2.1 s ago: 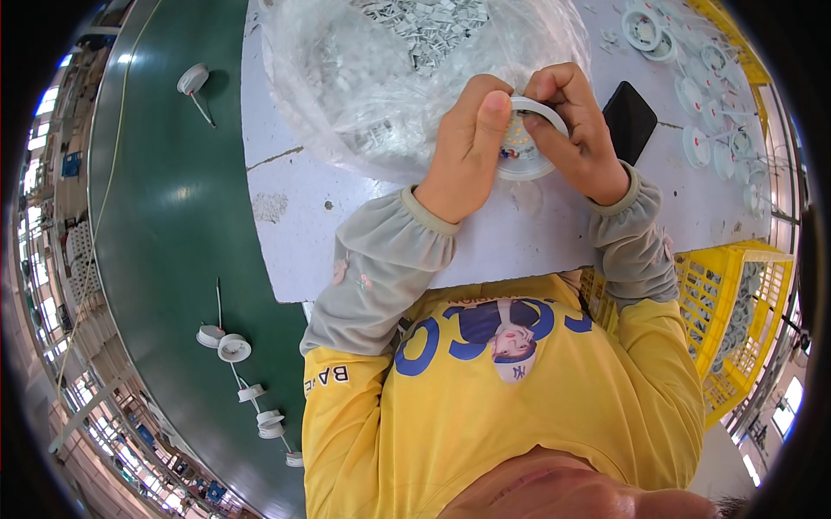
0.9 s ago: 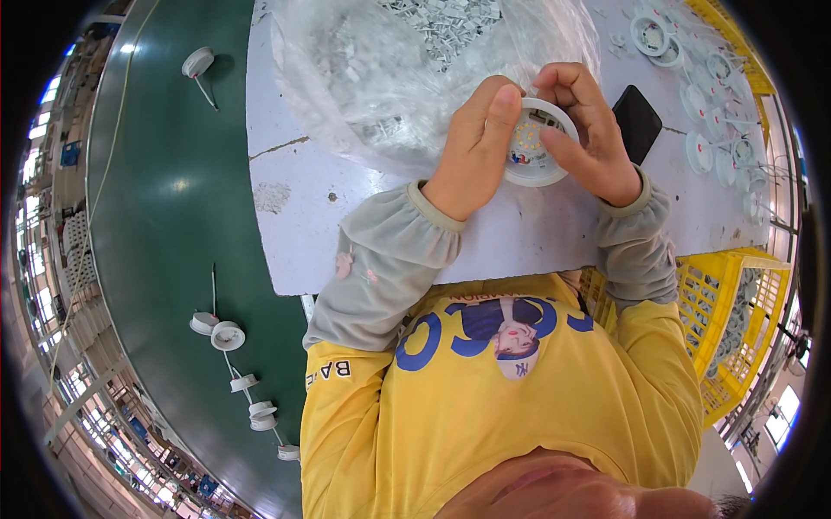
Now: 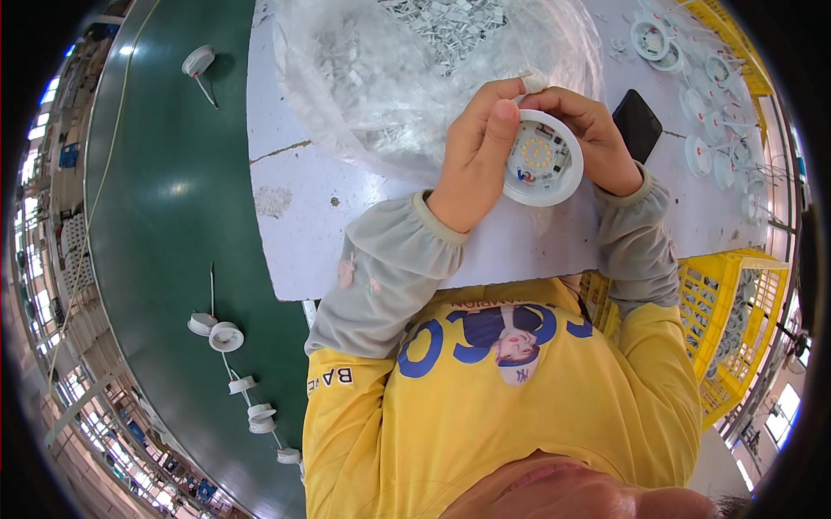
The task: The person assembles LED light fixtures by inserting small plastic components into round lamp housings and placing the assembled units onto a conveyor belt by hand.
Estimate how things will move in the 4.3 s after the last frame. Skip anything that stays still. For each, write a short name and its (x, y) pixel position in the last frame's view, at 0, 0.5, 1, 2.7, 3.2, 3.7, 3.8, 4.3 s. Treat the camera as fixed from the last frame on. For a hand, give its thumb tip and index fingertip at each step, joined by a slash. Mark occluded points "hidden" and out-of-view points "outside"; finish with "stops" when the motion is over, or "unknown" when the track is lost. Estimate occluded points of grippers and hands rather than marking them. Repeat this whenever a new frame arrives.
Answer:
round white LED lamp housing: (538, 157) (523, 141) (465, 142) (533, 116) (533, 115) (536, 117) (542, 119) (555, 117)
left hand: (507, 104)/(532, 94) (470, 105)/(504, 102) (444, 99)/(471, 93) (536, 157)/(520, 96) (530, 154)/(514, 95) (530, 154)/(513, 96) (534, 155)/(517, 95) (555, 157)/(536, 93)
right hand: (541, 132)/(523, 112) (595, 117)/(568, 103) (500, 233)/(489, 163) (570, 159)/(573, 105) (566, 150)/(579, 111) (569, 158)/(585, 122) (573, 159)/(588, 123) (592, 162)/(594, 108)

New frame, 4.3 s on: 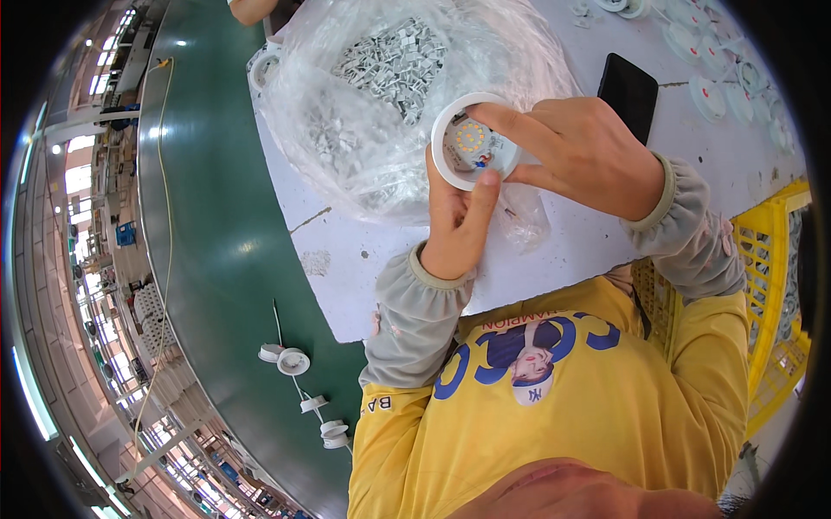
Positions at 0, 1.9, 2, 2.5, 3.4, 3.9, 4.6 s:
round white LED lamp housing: (476, 141) (473, 168) (487, 171) (533, 185) (550, 188) (555, 188) (565, 184)
small white plastic clip: hidden (547, 110) (539, 123) (533, 129) (533, 133) (540, 132) hidden
left hand: (491, 175)/(460, 124) (475, 157)/(460, 135) (489, 156)/(471, 140) (529, 174)/(526, 166) (541, 174)/(534, 147) (546, 178)/(532, 149) (553, 175)/(540, 149)
right hand: (530, 164)/(495, 121) (550, 126)/(540, 107) (543, 138)/(535, 116) (552, 132)/(536, 120) (562, 137)/(549, 127) (576, 131)/(564, 107) (573, 162)/(552, 122)

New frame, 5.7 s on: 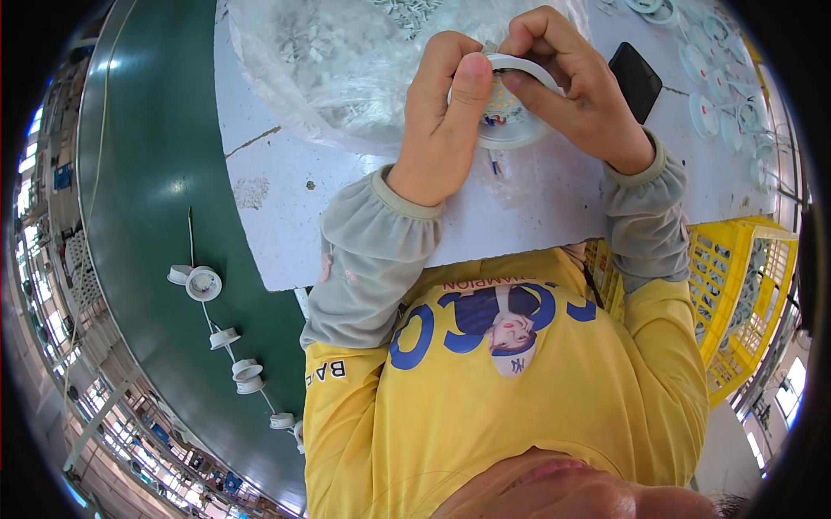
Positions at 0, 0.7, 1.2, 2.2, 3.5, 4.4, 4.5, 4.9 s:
round white LED lamp housing: (509, 101) (520, 110) (524, 109) (525, 116) (554, 124) (562, 134) stops
left hand: (480, 57)/(487, 73) (480, 60)/(496, 73) (485, 63)/(500, 70) (498, 74)/(508, 82) (539, 77)/(532, 100) (540, 80)/(541, 106) stops
right hand: (512, 84)/(519, 54) (518, 90)/(522, 60) (522, 93)/(532, 64) (528, 99)/(534, 63) (551, 106)/(552, 69) (559, 117)/(565, 85) (562, 117)/(573, 87) (561, 118)/(567, 82)

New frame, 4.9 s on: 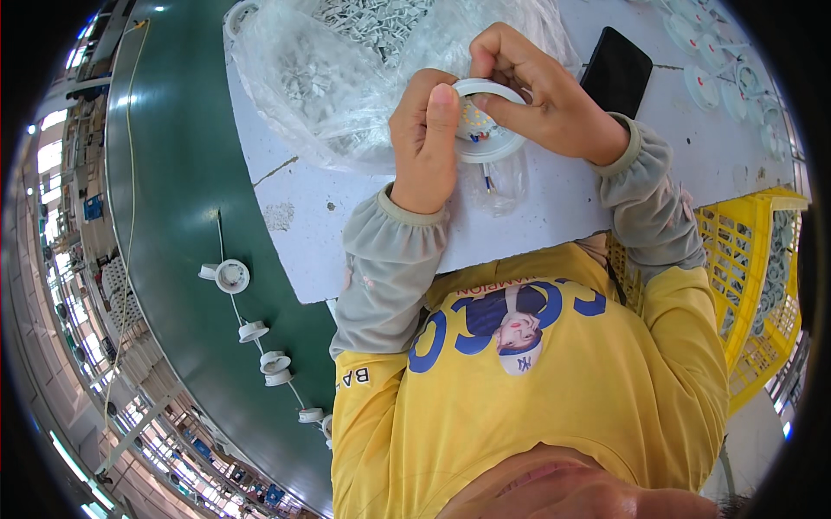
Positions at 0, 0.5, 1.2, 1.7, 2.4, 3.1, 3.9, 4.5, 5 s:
round white LED lamp housing: (487, 121) (494, 123) (500, 127) (509, 143) (513, 149) (521, 152) (489, 189) (522, 171) (534, 175)
left hand: (443, 85)/(464, 101) (448, 92)/(472, 101) (457, 94)/(475, 111) (478, 108)/(491, 120) (471, 108)/(494, 122) (486, 109)/(500, 124) (500, 122)/(496, 115) (504, 95)/(470, 68) (494, 129)/(486, 79)
right hand: (484, 106)/(475, 74) (495, 102)/(492, 96) (494, 113)/(503, 107) (508, 127)/(519, 122) (516, 131)/(528, 127) (520, 140)/(537, 130) (547, 167)/(525, 143) (576, 189)/(571, 132) (573, 208)/(581, 153)

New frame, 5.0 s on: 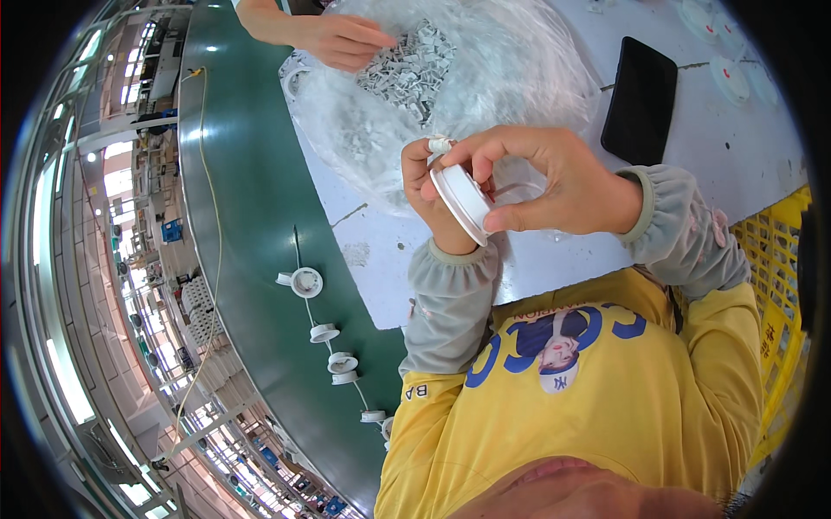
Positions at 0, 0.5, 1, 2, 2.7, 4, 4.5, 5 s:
round white LED lamp housing: (464, 204) (483, 213) (477, 210) (498, 224) (497, 215) hidden hidden hidden
round white LED lamp housing: (306, 282) (306, 282) (306, 282) (306, 282) (306, 282) (306, 282) (319, 245) (328, 290)
left hand: (421, 184)/(440, 140) (458, 165)/(452, 132) (452, 165)/(443, 137) (508, 179)/(469, 130) (459, 193)/(472, 145) (300, 290)/(292, 289) (322, 268)/(312, 263) (321, 301)/(317, 299)
right hand: (496, 221)/(490, 182) (514, 195)/(509, 178) (513, 207)/(513, 183) (529, 196)/(528, 188) (522, 234)/(512, 189) unknown

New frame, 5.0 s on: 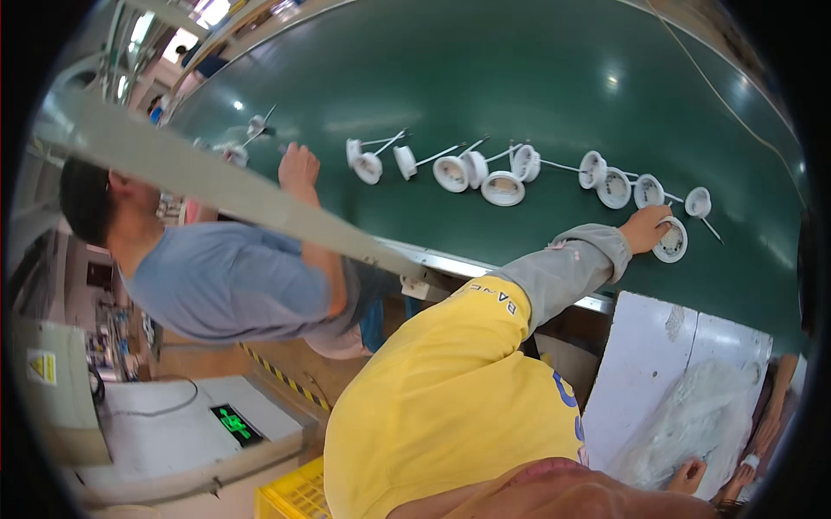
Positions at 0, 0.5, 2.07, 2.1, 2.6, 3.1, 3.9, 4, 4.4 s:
round white LED lamp housing: (669, 239) (708, 264) (667, 449) (666, 452) (674, 453) (664, 450) (666, 444) (663, 439) (659, 441)
left hand: (668, 228)/(670, 223) (698, 245)/(691, 242) (669, 448)/(688, 442) (669, 450)/(687, 444) (694, 433)/(679, 450) (685, 439)/(669, 445) (685, 416)/(676, 431) (681, 425)/(675, 431) (675, 433)/(669, 435)
right hand: (691, 465)/(694, 464) (709, 439)/(717, 430) (644, 464)/(667, 464) (645, 467)/(666, 467) (659, 470)/(674, 471) (640, 458)/(661, 464) (643, 455)/(663, 459) (647, 470)/(666, 468) (649, 473)/(659, 479)

